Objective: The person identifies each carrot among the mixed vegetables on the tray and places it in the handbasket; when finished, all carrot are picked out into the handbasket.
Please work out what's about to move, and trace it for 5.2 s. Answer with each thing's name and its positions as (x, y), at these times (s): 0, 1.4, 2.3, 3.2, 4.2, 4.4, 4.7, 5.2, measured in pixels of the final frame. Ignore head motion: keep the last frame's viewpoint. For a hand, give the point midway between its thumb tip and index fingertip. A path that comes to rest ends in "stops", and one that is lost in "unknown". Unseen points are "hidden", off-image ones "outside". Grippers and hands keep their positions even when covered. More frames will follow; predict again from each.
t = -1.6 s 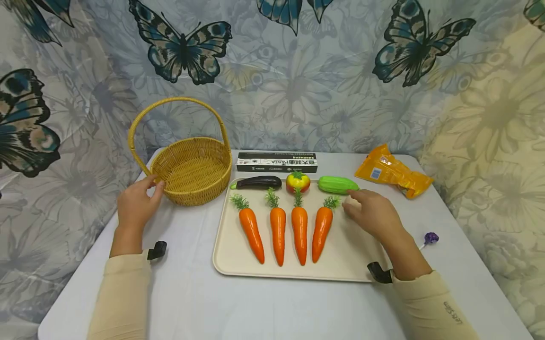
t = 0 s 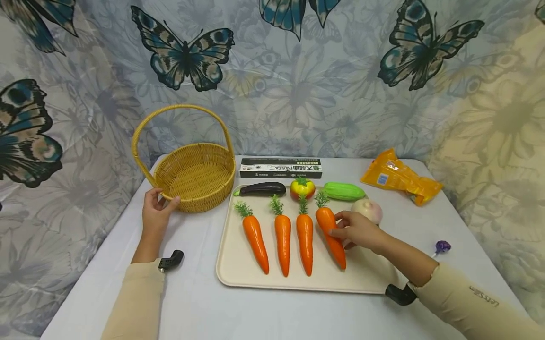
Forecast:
orange carrot with green top: (330, 234) (230, 189) (191, 167) (191, 186) stops
right hand: (336, 228) (236, 184) (197, 163) (200, 180) (230, 181) (243, 190) (266, 204) (303, 217)

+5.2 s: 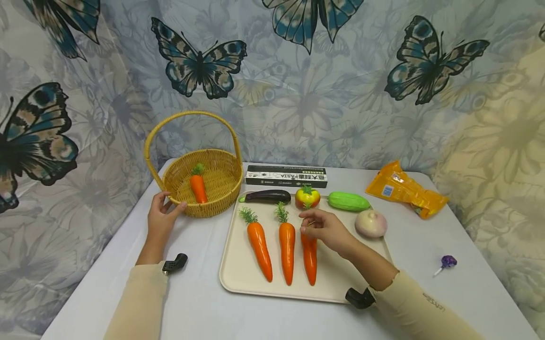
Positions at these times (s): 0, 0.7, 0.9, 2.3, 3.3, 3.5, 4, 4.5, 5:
orange carrot with green top: (310, 253) (310, 253) (313, 248) (282, 214) (236, 183) (229, 172) (213, 168) (209, 179) (209, 185)
right hand: (308, 225) (319, 237) (318, 240) (284, 212) (241, 180) (233, 168) (219, 164) (217, 179) (219, 177)

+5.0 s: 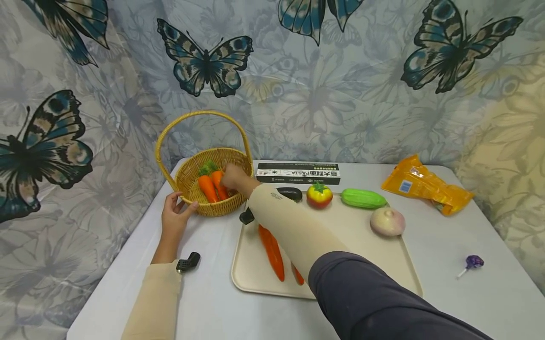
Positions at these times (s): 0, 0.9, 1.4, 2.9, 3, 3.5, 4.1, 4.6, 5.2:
orange carrot with green top: (298, 274) (298, 274) (298, 274) (294, 255) (293, 253) (284, 236) (263, 211) (245, 188) (226, 168)
right hand: (229, 176) (269, 185) (296, 206) (303, 240) (302, 238) (292, 221) (271, 199) (252, 179) (234, 158)

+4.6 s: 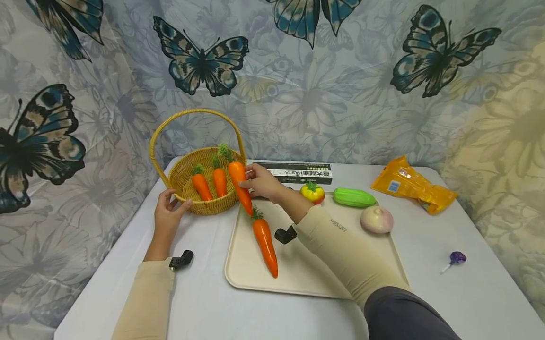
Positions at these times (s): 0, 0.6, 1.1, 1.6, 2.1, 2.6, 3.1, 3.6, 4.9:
orange carrot with green top: (241, 185) (222, 166) (215, 171) (213, 176) (210, 187) stops
right hand: (247, 177) (228, 157) (223, 164) (221, 172) (222, 169) (238, 175) (260, 191) (274, 215) (263, 234)

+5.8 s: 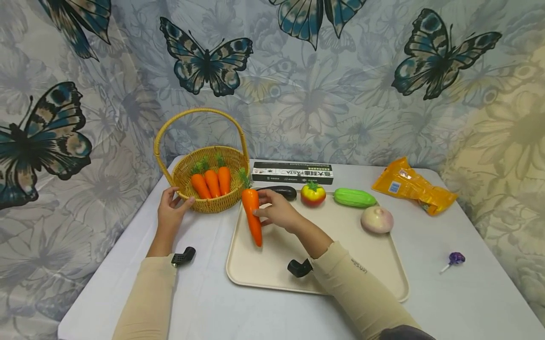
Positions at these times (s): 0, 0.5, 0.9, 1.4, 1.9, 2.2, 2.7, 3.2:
orange carrot with green top: (253, 214) (246, 192) (239, 180) (234, 164) (219, 177) (219, 177) (213, 180) (209, 181)
right hand: (260, 203) (253, 181) (247, 169) (240, 152) (239, 153) (238, 158) (230, 173) (226, 173)

